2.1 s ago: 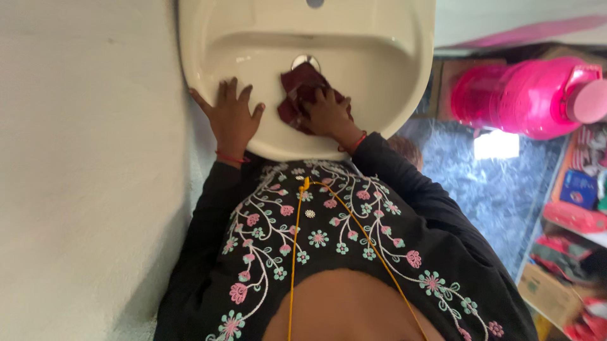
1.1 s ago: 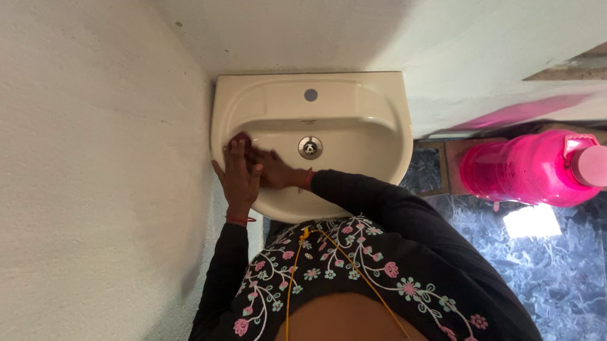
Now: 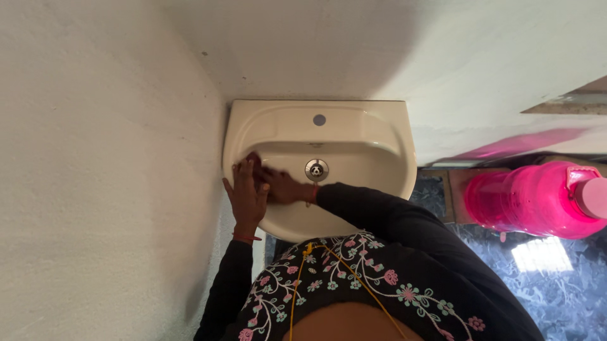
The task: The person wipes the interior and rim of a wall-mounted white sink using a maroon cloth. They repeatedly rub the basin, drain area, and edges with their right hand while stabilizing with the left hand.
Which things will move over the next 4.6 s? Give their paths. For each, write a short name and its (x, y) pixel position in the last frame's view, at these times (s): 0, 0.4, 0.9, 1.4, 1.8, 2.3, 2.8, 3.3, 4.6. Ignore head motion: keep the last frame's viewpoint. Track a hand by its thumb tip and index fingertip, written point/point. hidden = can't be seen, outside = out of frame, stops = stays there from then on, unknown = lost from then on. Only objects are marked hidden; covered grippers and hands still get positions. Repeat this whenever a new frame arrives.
maroon cloth: (256, 167) (305, 166) (305, 206) (282, 191) (344, 195) (407, 139) (402, 99) (319, 105) (327, 108)
left hand: (268, 183)/(250, 161) (269, 180)/(255, 165) (233, 178)/(239, 170) (264, 180)/(265, 166) (321, 203)/(313, 199) (352, 214)/(350, 192) (363, 213)/(354, 198) (301, 180)/(284, 164) (294, 165)/(272, 149)
right hand: (262, 199)/(254, 175) (311, 184)/(304, 169) (311, 222)/(303, 210) (275, 208)/(265, 189) (339, 221)/(344, 196) (396, 159)/(412, 142) (385, 106)/(407, 85) (303, 133)/(306, 104) (328, 134)/(322, 107)

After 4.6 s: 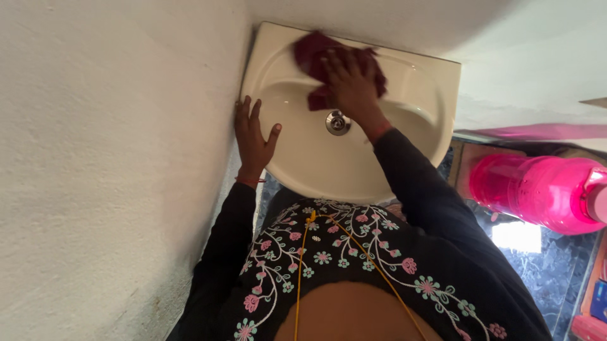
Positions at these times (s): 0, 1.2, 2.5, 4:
maroon cloth: (332, 64) (270, 121) (293, 94) (412, 150)
left hand: (280, 125)/(258, 100) (274, 148)/(272, 130) (278, 147)/(271, 133) (341, 192)/(333, 171)
right hand: (326, 95)/(326, 61) (270, 156)/(260, 134) (266, 105)/(279, 63) (389, 186)/(408, 149)

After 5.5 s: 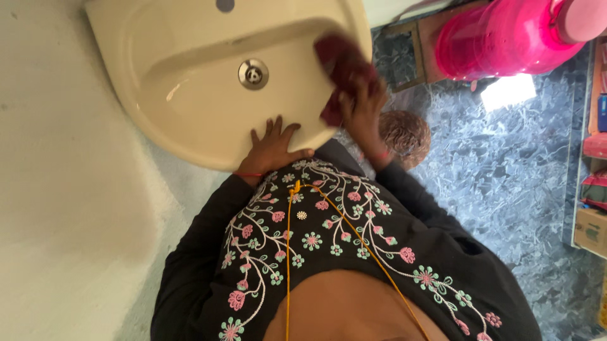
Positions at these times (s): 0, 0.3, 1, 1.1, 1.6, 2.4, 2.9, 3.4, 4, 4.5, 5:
maroon cloth: (343, 72) (342, 64) (335, 1) (341, 16) (323, 114) (234, 124) (266, 96) (230, 78) (188, 129) (161, 57) hidden
left hand: (311, 154)/(296, 125) (311, 153)/(298, 122) (311, 154)/(297, 122) (310, 153)/(297, 121) (311, 155)/(294, 129) (202, 111)/(178, 97) (186, 109)/(149, 96) (195, 107)/(162, 92) (172, 137)/(138, 108) (196, 105)/(151, 91) (197, 105)/(153, 91)
right hand: (344, 96)/(356, 76) (345, 86)/(352, 62) (340, 17)/outside (348, 38)/(345, 7) (318, 125)/(328, 107) (232, 144)/(213, 129) (281, 129)/(267, 104) (244, 91)/(237, 77) (219, 148)/(199, 138) (142, 42)/(143, 26) unknown

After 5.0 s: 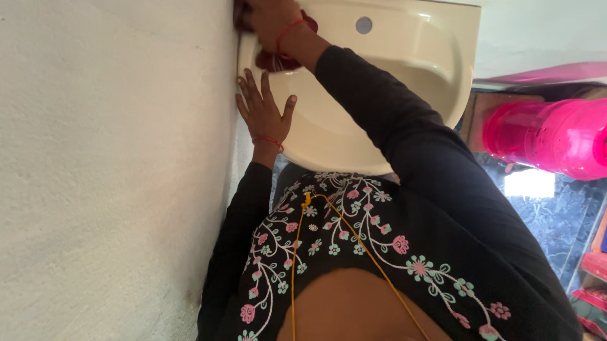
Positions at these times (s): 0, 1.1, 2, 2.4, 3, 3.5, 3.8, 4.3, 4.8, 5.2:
maroon cloth: hidden (401, 49) (357, 37) (401, 62) (283, 42) (418, 72) (427, 88) (397, 81) (342, 53) (294, 48)
left hand: (295, 96)/(263, 70) (279, 81)/(253, 44) (285, 78)/(260, 43) (293, 74)/(260, 45) (294, 78)/(259, 43) (294, 76)/(275, 48) (294, 75)/(275, 46) (296, 79)/(273, 49) (289, 82)/(257, 47) (276, 85)/(245, 50)

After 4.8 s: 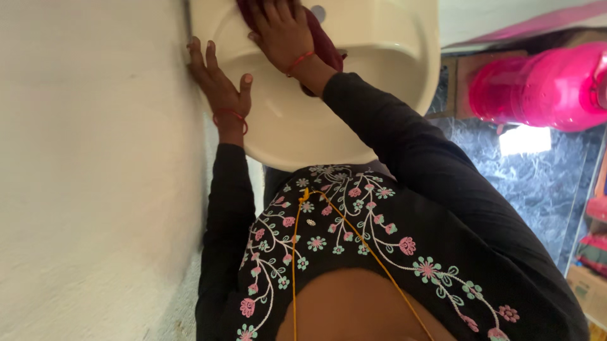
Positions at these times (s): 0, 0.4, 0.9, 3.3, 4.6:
maroon cloth: (303, 36) (251, 37) (352, 53) (384, 87) (385, 88)
left hand: (249, 75)/(209, 42) (234, 81)/(196, 47) (256, 74)/(236, 49) (337, 148)/(341, 134) (331, 146)/(315, 117)
right hand: (250, 36)/(253, 1) (221, 71)/(199, 43) (329, 54)/(343, 15) (401, 83)/(423, 70) (384, 103)/(390, 99)

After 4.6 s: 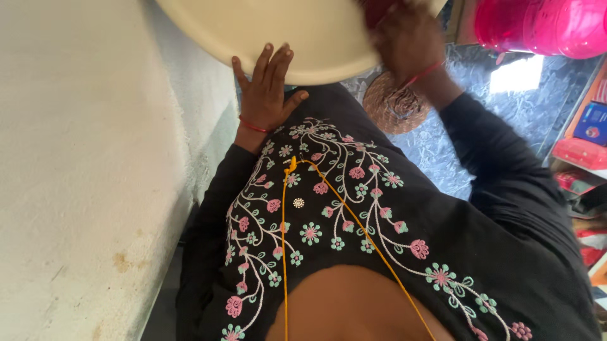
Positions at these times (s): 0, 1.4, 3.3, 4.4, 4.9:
maroon cloth: (379, 13) (189, 41) outside outside (319, 20)
left hand: (308, 92)/(287, 53) (191, 72)/(165, 53) outside (190, 17)/outside (192, 18)/outside
right hand: (378, 36)/(385, 29) (177, 33)/(183, 26) outside (228, 36)/outside (320, 52)/(321, 34)

